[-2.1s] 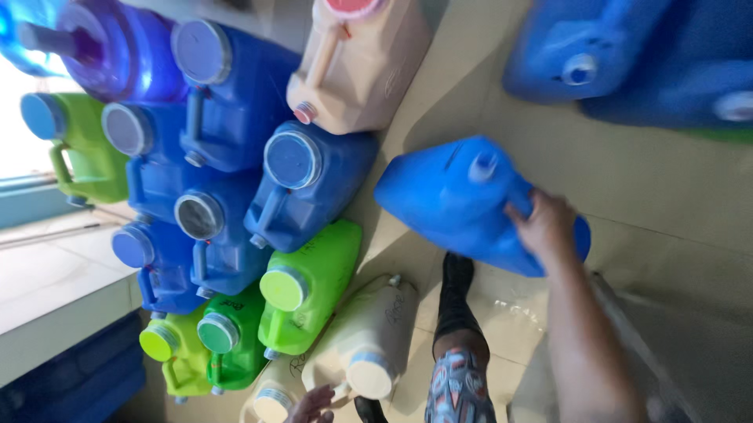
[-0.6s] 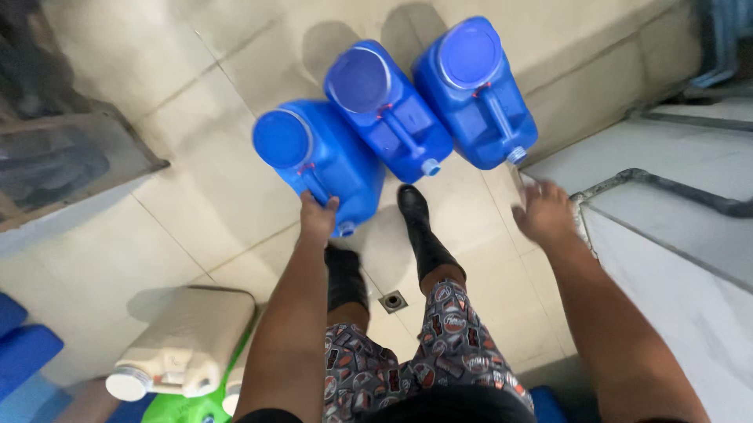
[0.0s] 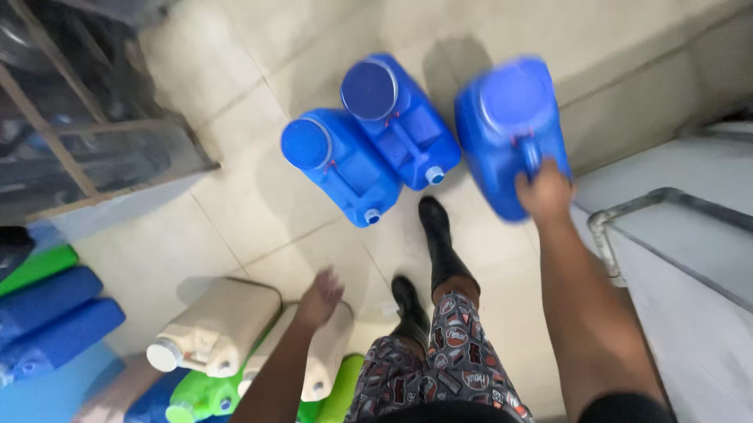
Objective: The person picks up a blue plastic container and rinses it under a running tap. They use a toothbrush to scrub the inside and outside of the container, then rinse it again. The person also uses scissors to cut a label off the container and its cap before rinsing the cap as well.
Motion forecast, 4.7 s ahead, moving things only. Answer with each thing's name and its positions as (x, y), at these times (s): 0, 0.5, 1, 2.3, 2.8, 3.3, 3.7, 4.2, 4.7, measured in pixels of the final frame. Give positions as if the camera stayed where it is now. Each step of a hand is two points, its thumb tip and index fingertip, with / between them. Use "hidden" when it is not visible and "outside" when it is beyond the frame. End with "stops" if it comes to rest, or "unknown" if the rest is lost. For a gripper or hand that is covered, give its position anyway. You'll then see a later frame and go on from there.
blue water jug with label and red spigot: (513, 139) (661, 341) hidden outside outside outside outside outside outside
large round blue jug lid: (516, 94) outside hidden outside outside outside outside outside outside
left hand: (344, 286)/(331, 265) (378, 253)/(369, 218) unknown
right hand: (519, 171)/(544, 163) (663, 348)/(661, 348) outside outside outside outside outside outside outside

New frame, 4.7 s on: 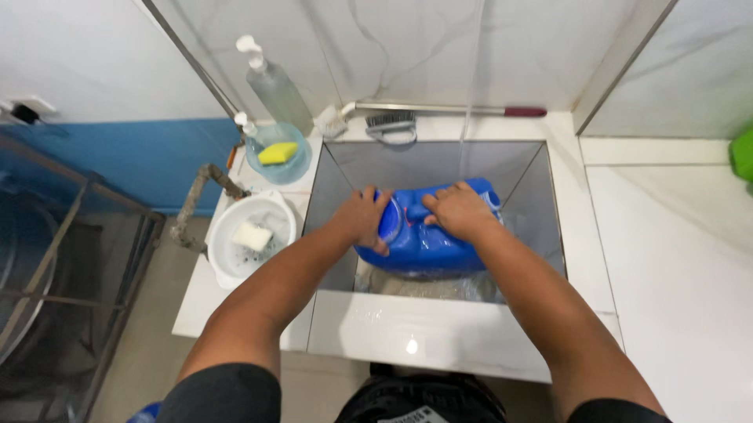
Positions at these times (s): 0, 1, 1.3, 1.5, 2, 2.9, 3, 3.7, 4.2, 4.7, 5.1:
blue water jug with label and red spigot: (428, 229) (428, 227) (450, 227) (447, 220) (433, 203) (398, 219) (400, 216) (401, 212) (409, 207) (436, 194) (435, 202)
large round blue jug lid: (386, 220) (368, 190) (343, 302) (339, 309) stops
orange and white toothbrush: (280, 190) (280, 190) (280, 190) (280, 190) (280, 190) (280, 190) (278, 187) (283, 197) (431, 80) (444, 79) (480, 142)
small blue screw cap: hidden (490, 231) (531, 224) hidden hidden hidden hidden hidden hidden hidden hidden
left hand: (377, 261)/(393, 194) (391, 196)/(347, 183) (356, 334)/(344, 258) (354, 248)/(328, 207) (363, 183)/(342, 169) (422, 229)/(420, 211) (428, 236)/(427, 218) (429, 231)/(430, 210) (425, 191)/(427, 170) (458, 173)/(450, 145) (433, 193)/(421, 148)
right hand: (424, 226)/(430, 208) (420, 224)/(432, 208) (460, 214)/(475, 210) (493, 210)/(506, 204) (533, 221)/(529, 190) (330, 181)/(328, 176) (319, 189)/(315, 185) (307, 198)/(307, 195) (437, 98)/(439, 101) (442, 95)/(444, 87) (458, 146)/(457, 141)

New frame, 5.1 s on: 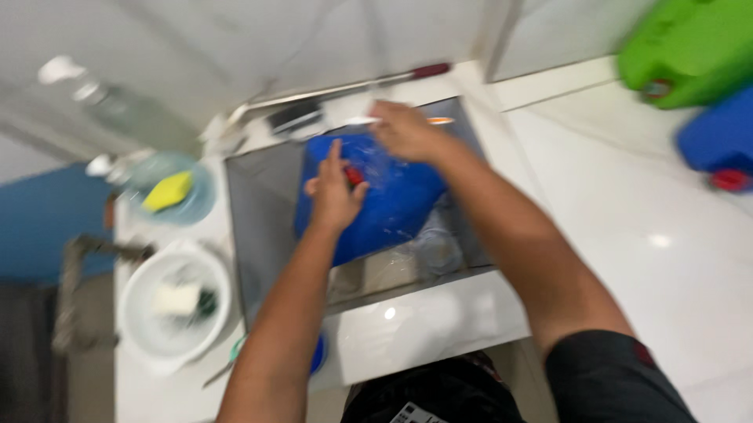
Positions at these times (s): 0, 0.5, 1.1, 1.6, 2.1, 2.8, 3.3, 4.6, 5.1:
blue water jug with label and red spigot: (371, 196) (362, 196) (365, 196) (369, 197) (362, 218) (364, 186) (361, 203) (353, 210) (358, 217)
orange and white toothbrush: (400, 121) (398, 120) (411, 138) (422, 103) (393, 100) (450, 179) (375, 122) (185, 229) (185, 229)
left hand: (366, 187)/(337, 141) (385, 172)/(354, 121) (383, 164)/(359, 117) (388, 170)/(364, 133) (322, 207)/(316, 180) (273, 194)/(239, 169) (344, 179)/(328, 171) (334, 199)/(324, 179) (329, 194)/(323, 176)
right hand: (377, 129)/(374, 123) (366, 123)/(384, 124) (385, 142)/(404, 135) (369, 111)/(386, 113) (365, 86)/(366, 94) (441, 146)/(440, 173) (362, 116)/(360, 117) (351, 88)/(367, 86) (353, 148)/(362, 139)

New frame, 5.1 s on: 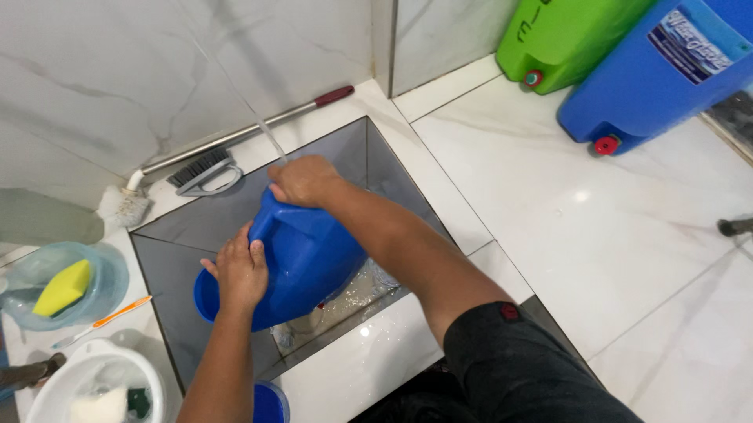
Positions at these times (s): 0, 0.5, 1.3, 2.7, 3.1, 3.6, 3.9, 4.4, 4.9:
blue water jug with label and red spigot: (294, 258) (289, 255) (314, 240) (256, 192) (275, 164) (319, 231) (344, 243) (269, 321) (265, 331)
large round blue jug lid: (268, 404) (268, 404) (268, 404) (268, 404) (268, 404) (268, 404) (256, 401) (252, 310) (488, 194)
small blue screw cap: hidden hidden (302, 301) hidden hidden (320, 231) (307, 268) (181, 387) (181, 383)
left hand: (259, 241)/(250, 224) (255, 239)/(244, 225) (323, 234)/(310, 201) (73, 339)/(123, 292) (67, 352)/(56, 272) (249, 304)/(208, 262) outside/(238, 365) (289, 334)/(210, 287) (269, 347)/(248, 320)
right hand: (274, 191)/(282, 180) (265, 193)/(292, 177) (262, 148)/(261, 142) (340, 186)/(332, 191) (326, 196)/(304, 204) (367, 171)/(386, 157) (362, 211)/(377, 187) (257, 300)/(266, 276) (500, 181)/(509, 184)

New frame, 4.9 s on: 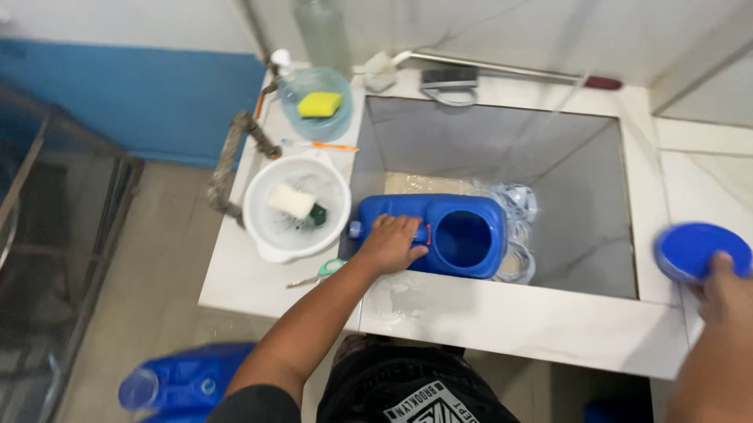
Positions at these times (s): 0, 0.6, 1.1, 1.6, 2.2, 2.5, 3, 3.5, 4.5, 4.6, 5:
blue water jug with label and red spigot: (429, 235) (447, 232) (432, 221) (460, 208) (482, 196) (479, 198) (473, 180) (467, 185) (508, 190) (494, 186) (491, 196)
white sponge: (291, 201) (299, 195) (441, 101) (529, 96) (480, 157) (487, 133) (467, 184) (577, 165) (543, 77) (536, 83) (546, 124)
small blue screw cap: (355, 230) (359, 228) (363, 226) (381, 250) (392, 275) (391, 276) (397, 273) (395, 288) (565, 230) (566, 202) (463, 105)
left hand: (428, 249)/(421, 218) (441, 236)/(437, 218) (430, 237)/(426, 196) (441, 182)/(424, 156) (409, 178)/(404, 174) (405, 181)/(402, 180) (394, 179)/(394, 180) (401, 204)/(393, 193) (526, 187)/(526, 168) (519, 183)/(507, 164) (468, 154)/(433, 120)
right hand: (724, 248)/(725, 258) (308, 215)/(309, 186) (440, 109)/(433, 90) (518, 117)/(533, 85) (477, 172)/(470, 152) (476, 161)/(466, 147) (471, 206)/(459, 192) (567, 170)/(562, 147) (547, 88)/(536, 82) (543, 91)/(532, 80) (548, 130)/(546, 111)

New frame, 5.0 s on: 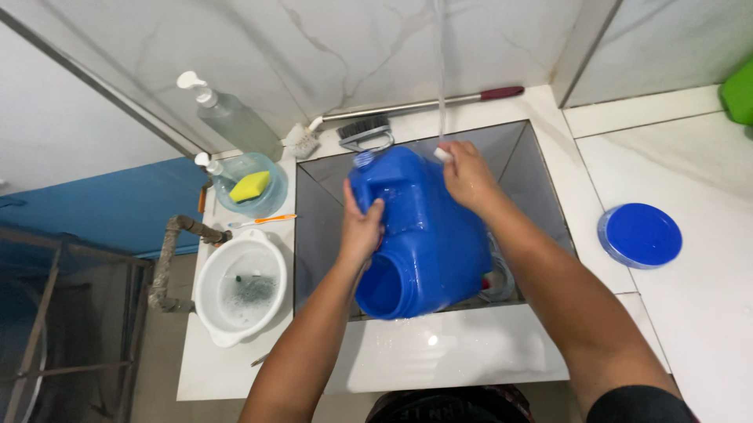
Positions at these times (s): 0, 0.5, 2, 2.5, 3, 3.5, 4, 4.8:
blue water jug with label and red spigot: (418, 233) (380, 241) (442, 221) (406, 243) (395, 249) (437, 225) (415, 230) (447, 225)
white sponge: (444, 154) hidden (428, 138) (335, 212) (250, 280) stops
small blue screw cap: (365, 160) (278, 197) hidden (452, 196) (413, 181) hidden hidden (431, 127)
left hand: (381, 201)/(346, 178) (301, 244)/(275, 222) (468, 166)/(454, 169) (417, 230)/(408, 204) (390, 217)/(381, 201) (448, 173)/(436, 163) (409, 189)/(405, 176) (443, 165)/(414, 135)
right hand: (447, 160)/(440, 143) (445, 157)/(443, 141) (436, 140)/(426, 135) (318, 196)/(322, 197) (370, 141)/(368, 140) (424, 131)/(420, 135) (427, 160)/(451, 163) (425, 144)/(429, 119)

